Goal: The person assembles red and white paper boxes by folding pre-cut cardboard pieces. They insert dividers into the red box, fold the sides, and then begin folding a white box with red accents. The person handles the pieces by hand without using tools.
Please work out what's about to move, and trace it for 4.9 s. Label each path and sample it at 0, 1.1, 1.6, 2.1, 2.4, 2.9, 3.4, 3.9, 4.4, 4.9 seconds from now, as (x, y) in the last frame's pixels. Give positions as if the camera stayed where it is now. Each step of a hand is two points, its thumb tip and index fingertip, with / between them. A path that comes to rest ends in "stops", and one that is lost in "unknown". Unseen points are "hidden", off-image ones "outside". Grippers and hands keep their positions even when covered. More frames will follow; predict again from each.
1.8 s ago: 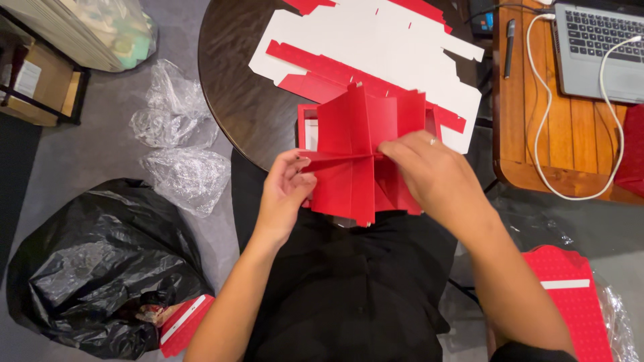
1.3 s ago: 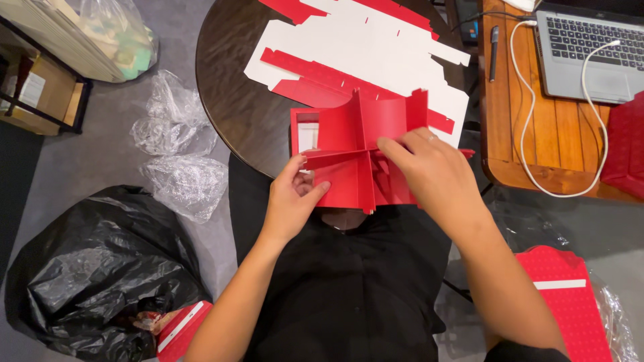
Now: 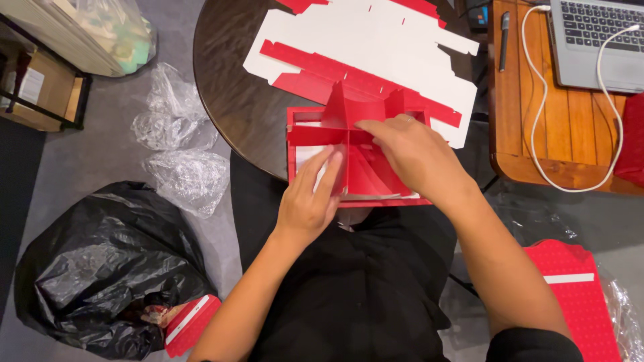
red cardboard box tray: (358, 157) (358, 157) (358, 157) (358, 157) (374, 155) (373, 159) (369, 158) (367, 159) stops
red folded divider insert: (364, 141) (387, 155) (375, 155) (377, 150) (385, 142) (385, 146) (378, 147) (381, 144) (367, 156) (368, 164)
red and white slotted divider strip: (357, 135) (389, 157) (376, 155) (379, 156) (385, 150) (385, 155) (380, 154) (382, 152) (365, 158) (366, 150)
left hand: (334, 189)/(336, 156) (351, 196)/(369, 170) (340, 195)/(359, 163) (389, 170)/(397, 137) (388, 163)/(400, 137) (389, 167)/(404, 137) (384, 164)/(398, 133) (386, 165)/(386, 147) (364, 209)/(365, 189) (374, 216)/(380, 185)
right hand: (380, 143)/(362, 124) (424, 186)/(421, 161) (415, 190)/(405, 158) (417, 193)/(406, 162) (426, 190)/(422, 159) (421, 182)/(424, 156) (422, 199)/(416, 170) (400, 158)/(395, 142) (369, 158)/(369, 154) (376, 151)/(375, 144)

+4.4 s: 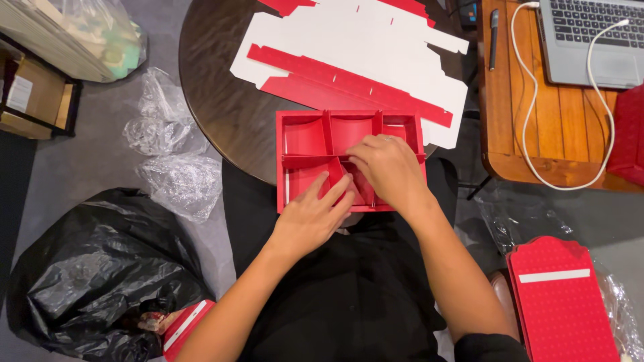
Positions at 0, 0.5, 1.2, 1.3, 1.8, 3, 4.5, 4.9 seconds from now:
red cardboard box tray: (350, 161) (350, 161) (351, 161) (351, 161) (354, 160) (340, 150) stops
red folded divider insert: (350, 157) (351, 165) (353, 166) (354, 165) (356, 158) (343, 142) stops
red and white slotted divider strip: (348, 159) (348, 150) (348, 152) (349, 139) (367, 53) stops
left hand: (348, 211)/(348, 191) (357, 219)/(363, 187) (364, 220)/(386, 190) (363, 221)/(386, 190) (360, 221)/(388, 187) (347, 197)/(376, 168) (365, 141)/(342, 140) (357, 141)/(345, 138)
right hand: (353, 159)/(352, 154) (358, 152)/(357, 144) (363, 153)/(362, 145) (368, 145)/(369, 135) (393, 52)/(388, 24) (381, 180)/(377, 150) (368, 175)/(371, 145) (387, 150)/(395, 127)

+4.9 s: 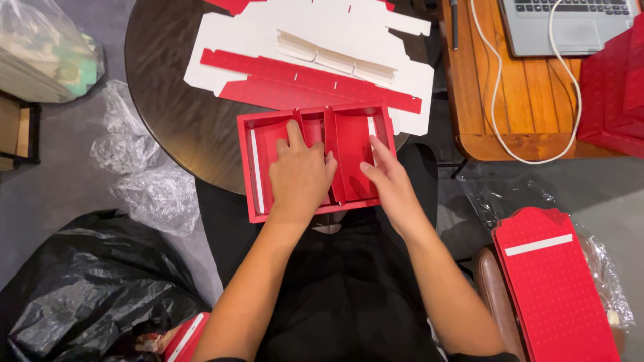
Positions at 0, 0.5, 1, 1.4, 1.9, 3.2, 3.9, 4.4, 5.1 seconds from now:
red cardboard box tray: (318, 162) (313, 163) (313, 161) (313, 156) (311, 148) (317, 154) (320, 153) (320, 154) (336, 160)
red folded divider insert: (320, 159) (315, 160) (315, 158) (315, 155) (312, 145) (318, 152) (322, 152) (321, 154) (332, 159)
left hand: (330, 156)/(317, 154) (326, 158)/(311, 154) (325, 153)/(310, 151) (324, 153)/(311, 145) (317, 146)/(308, 144) (323, 152)/(315, 143) (317, 186)/(311, 138) (294, 177)/(308, 134) (276, 185)/(249, 143)
right hand: (362, 163)/(368, 136) (356, 146)/(364, 135) (378, 167)/(372, 147) (370, 187)/(365, 173) (370, 158)/(351, 142) (327, 197)/(329, 144) (322, 210)/(315, 154) (325, 212)/(319, 161) (323, 172)/(321, 145)

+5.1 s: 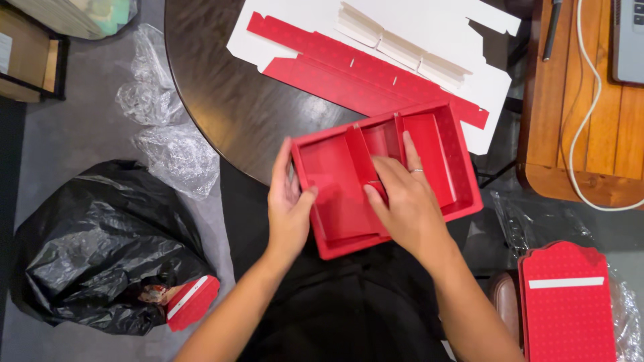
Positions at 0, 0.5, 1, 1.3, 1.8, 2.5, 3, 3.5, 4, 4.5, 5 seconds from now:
red cardboard box tray: (384, 177) (398, 201) (402, 202) (399, 199) (397, 199) (401, 199) (401, 199) (401, 200) (395, 198) (364, 178) (366, 169)
red folded divider insert: (380, 175) (394, 202) (400, 206) (400, 205) (399, 208) (400, 208) (400, 209) (399, 209) (395, 208) (364, 185) (366, 175)
left hand: (313, 189)/(292, 141) (327, 225)/(326, 198) (347, 233)/(338, 193) (346, 232)/(337, 192) (345, 233)/(336, 198) (339, 234)/(333, 208) (338, 235)/(333, 209) (337, 236)/(332, 210) (333, 235)/(329, 208) (318, 225)/(298, 193) (398, 206)/(411, 182)
right hand: (367, 188)/(372, 158) (385, 225)/(372, 206) (362, 228)/(366, 221) (362, 228)/(367, 220) (366, 232)/(362, 218) (361, 229)/(354, 219) (357, 232)/(354, 224) (348, 231)/(349, 225) (353, 230)/(352, 220) (423, 237)/(454, 210) (419, 218)/(427, 199)

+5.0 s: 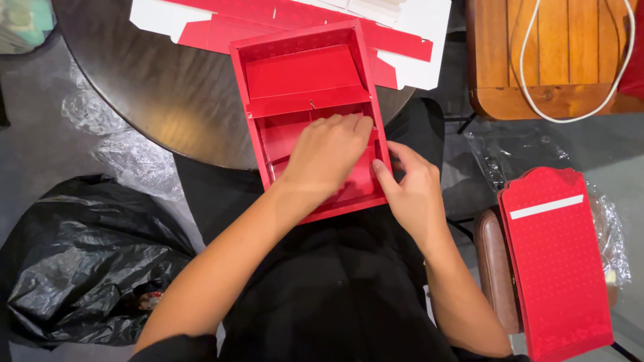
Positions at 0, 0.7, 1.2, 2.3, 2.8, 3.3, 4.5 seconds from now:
left hand: (354, 154)/(360, 125) (345, 162)/(359, 144) (358, 151)/(356, 146) (340, 101)/(332, 101) (335, 99)/(333, 100) (343, 96)/(341, 96) (272, 136)/(241, 107)
right hand: (377, 161)/(382, 141) (377, 156)/(380, 139) (377, 156)/(380, 138) (367, 109)/(368, 91) (369, 107)/(370, 92) (369, 108)/(371, 90) (328, 123)/(327, 95)

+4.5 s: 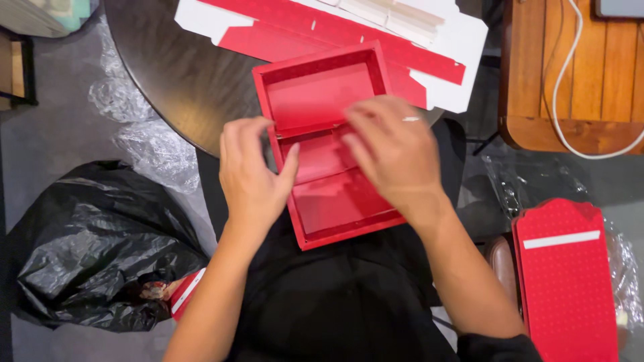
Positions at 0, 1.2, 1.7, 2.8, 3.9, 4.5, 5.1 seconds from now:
red cardboard box tray: (337, 144) (328, 142) (324, 141) (332, 150) (328, 152) (376, 176) (357, 158)
red folded divider insert: (332, 149) (329, 145) (324, 144) (332, 152) (327, 153) (367, 188) (352, 166)
left hand: (295, 146)/(269, 116) (280, 163)/(254, 110) (280, 162)/(252, 109) (283, 163)/(259, 114) (290, 154)/(260, 110) (312, 228)/(287, 169) (296, 203)/(268, 151)
right hand: (352, 138)/(354, 111) (288, 139)/(288, 135) (279, 141)/(281, 137) (291, 138)/(285, 135) (391, 222)/(397, 186) (407, 233)/(422, 193) (417, 222)/(430, 190)

